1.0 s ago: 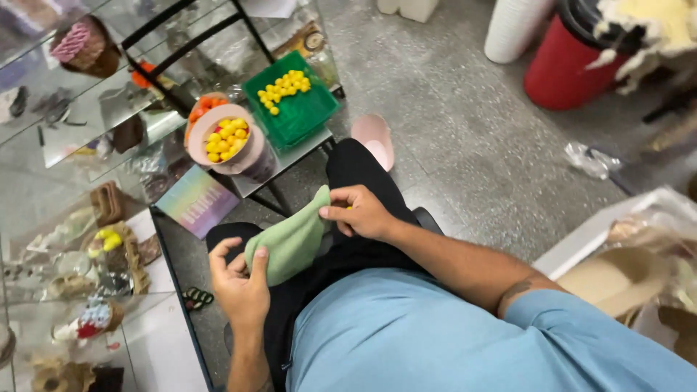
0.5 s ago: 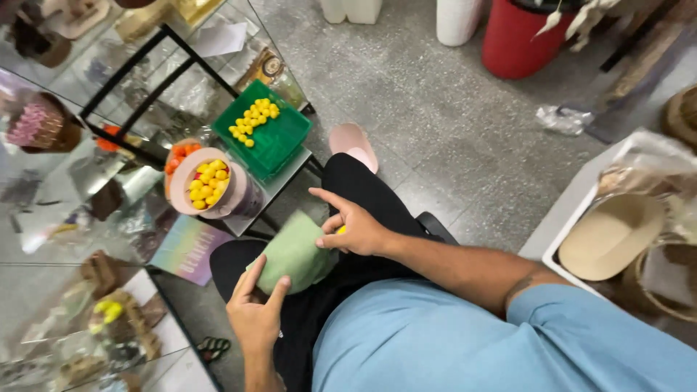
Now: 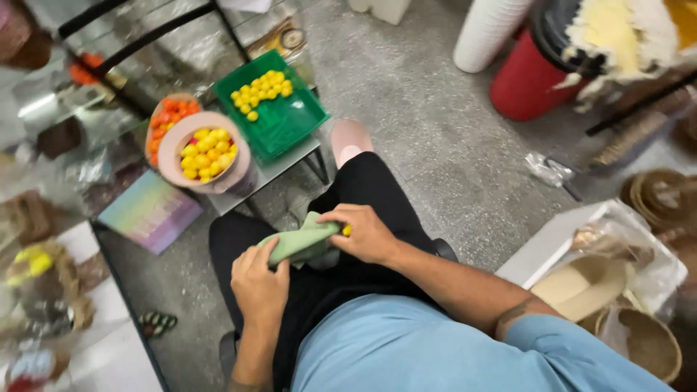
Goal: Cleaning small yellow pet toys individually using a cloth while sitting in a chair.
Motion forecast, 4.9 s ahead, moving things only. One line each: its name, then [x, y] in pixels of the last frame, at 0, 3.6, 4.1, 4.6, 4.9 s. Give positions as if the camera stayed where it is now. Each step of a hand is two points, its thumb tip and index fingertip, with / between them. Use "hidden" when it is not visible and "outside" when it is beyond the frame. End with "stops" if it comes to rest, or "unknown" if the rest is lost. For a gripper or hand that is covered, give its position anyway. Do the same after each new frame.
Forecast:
light green cloth: [302, 242] [274, 258] [255, 255] [273, 255] [272, 254]
small yellow toy: [346, 231] hidden [355, 139] [288, 251] [283, 246]
left hand: [280, 259]/[276, 238] [244, 259]/[244, 253] [225, 263]/[240, 246] [251, 263]/[270, 239] [243, 269]/[257, 248]

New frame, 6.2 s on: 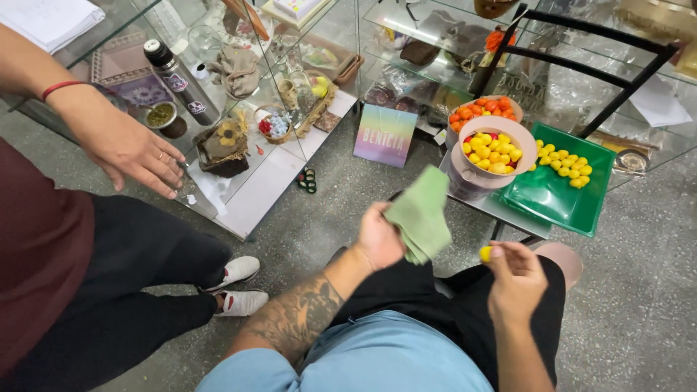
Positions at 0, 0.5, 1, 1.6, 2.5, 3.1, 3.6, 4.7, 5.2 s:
light green cloth: [421, 215] [443, 259] [456, 257] [473, 259] [469, 244] [482, 255] [491, 260] [470, 235] [457, 229]
small yellow toy: [487, 254] [462, 254] hidden hidden hidden hidden [508, 249] hidden hidden
left hand: [392, 202]/[414, 199] [451, 262]/[453, 241] [464, 252]/[468, 241] [484, 245]/[487, 239] [483, 236]/[484, 234] [500, 248]/[501, 248] [508, 252]/[510, 251] [478, 225]/[477, 232] [466, 220]/[462, 227]
right hand: [497, 247]/[505, 245] [455, 260]/[464, 247] [462, 254]/[465, 246] [483, 250]/[484, 232] [473, 235]/[480, 221] [487, 246]/[500, 233] [500, 252]/[518, 241] [496, 167]/[511, 151] [513, 164]/[514, 159]

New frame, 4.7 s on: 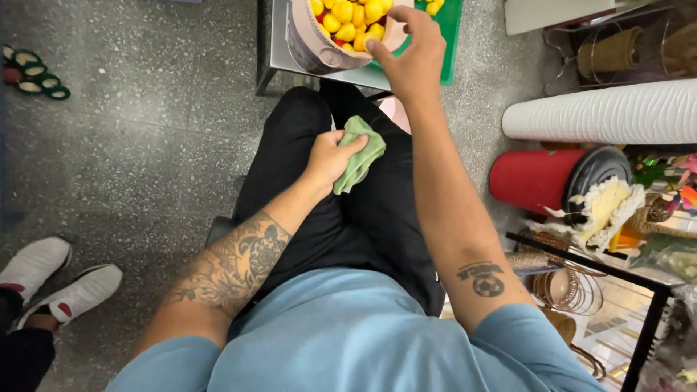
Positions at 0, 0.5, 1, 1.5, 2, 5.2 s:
light green cloth: [359, 152] [344, 152] [336, 155] [331, 150] [346, 145] [323, 146]
small yellow toy: hidden hidden hidden [416, 27] [388, 115] outside
left hand: [367, 138]/[365, 145] [351, 136]/[348, 146] [331, 142]/[337, 149] [319, 140]/[328, 150] [338, 127]/[345, 133] [316, 123]/[324, 117]
right hand: [373, 44]/[393, 15] [389, 26]/[392, 19] [442, 9]/outside [414, 31]/[413, 25] [377, 126]/[387, 121] outside

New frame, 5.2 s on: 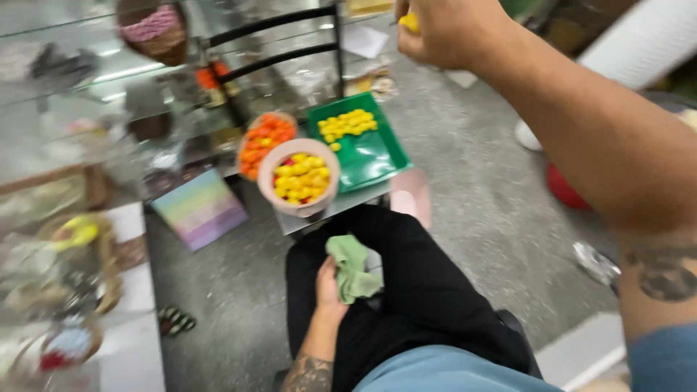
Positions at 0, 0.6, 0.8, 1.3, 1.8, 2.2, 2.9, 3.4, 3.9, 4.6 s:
small yellow toy: [409, 22] [381, 155] [374, 189] [358, 259] [357, 254] [360, 257] [362, 252] [350, 249] [327, 210] [299, 164]
left hand: [338, 256]/[343, 248] [355, 256]/[357, 249] [358, 254]/[360, 250] [357, 254]/[358, 253] [360, 252]/[361, 251] [361, 254]/[360, 252] [362, 253]/[358, 248] [361, 252]/[357, 247] [355, 249]/[354, 248] [336, 251]/[339, 253]
right hand: [390, 39]/[390, 23] [349, 265]/[342, 260] [354, 266]/[349, 257] [356, 265]/[353, 255] [359, 259]/[352, 251] [360, 262]/[352, 252] [364, 260]/[355, 249] [359, 255]/[349, 246] [356, 255]/[342, 244] [294, 167]/[281, 158]

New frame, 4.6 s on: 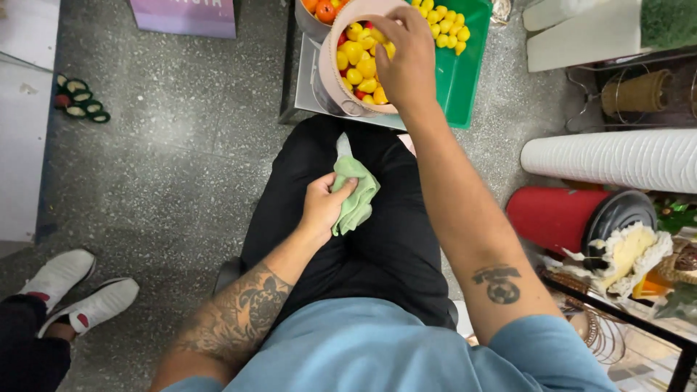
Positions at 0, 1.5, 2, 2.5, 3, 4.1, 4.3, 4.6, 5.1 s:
light green cloth: [354, 194] [341, 199] [349, 195] [355, 208] [360, 209] [355, 207] [353, 206] [359, 206] [359, 200]
small yellow toy: hidden [434, 63] [406, 177] hidden hidden [386, 209] [392, 211] [391, 211] [387, 208]
left hand: [357, 179]/[357, 183] [333, 193]/[341, 194] [336, 188]/[345, 188] [366, 194]/[372, 185] [367, 193]/[368, 200] [362, 191]/[362, 192] [360, 190]/[360, 193] [367, 189]/[365, 192] [369, 192]/[368, 186]
right hand: [380, 47]/[375, 23] [423, 81]/[422, 69] [392, 183]/[406, 167] [384, 216]/[388, 203] [393, 221]/[396, 214] [384, 213]/[385, 197] [387, 216]/[390, 203] [388, 215]/[396, 194] [385, 212]/[388, 195]

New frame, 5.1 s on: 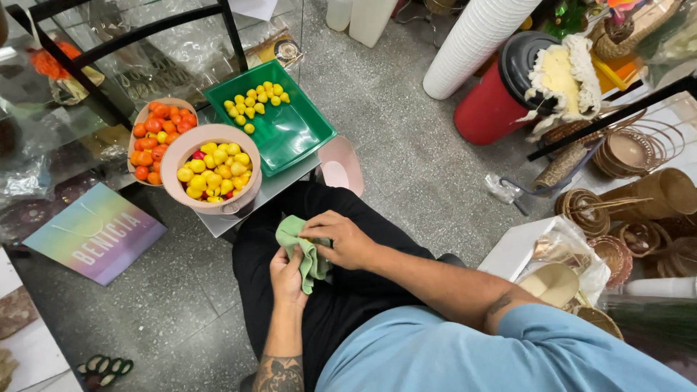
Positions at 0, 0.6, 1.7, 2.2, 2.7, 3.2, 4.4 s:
light green cloth: [301, 250] [299, 254] [300, 246] [302, 247] [294, 247] [295, 247] [287, 246]
small yellow toy: [302, 242] [299, 242] hidden [292, 241] [290, 240] hidden [284, 240]
right hand: [311, 243]/[297, 233] [303, 247]/[288, 236] [305, 246]/[290, 237] [299, 246]/[287, 239] [297, 244]/[286, 237] [290, 247]/[281, 241] [292, 246]/[284, 229]

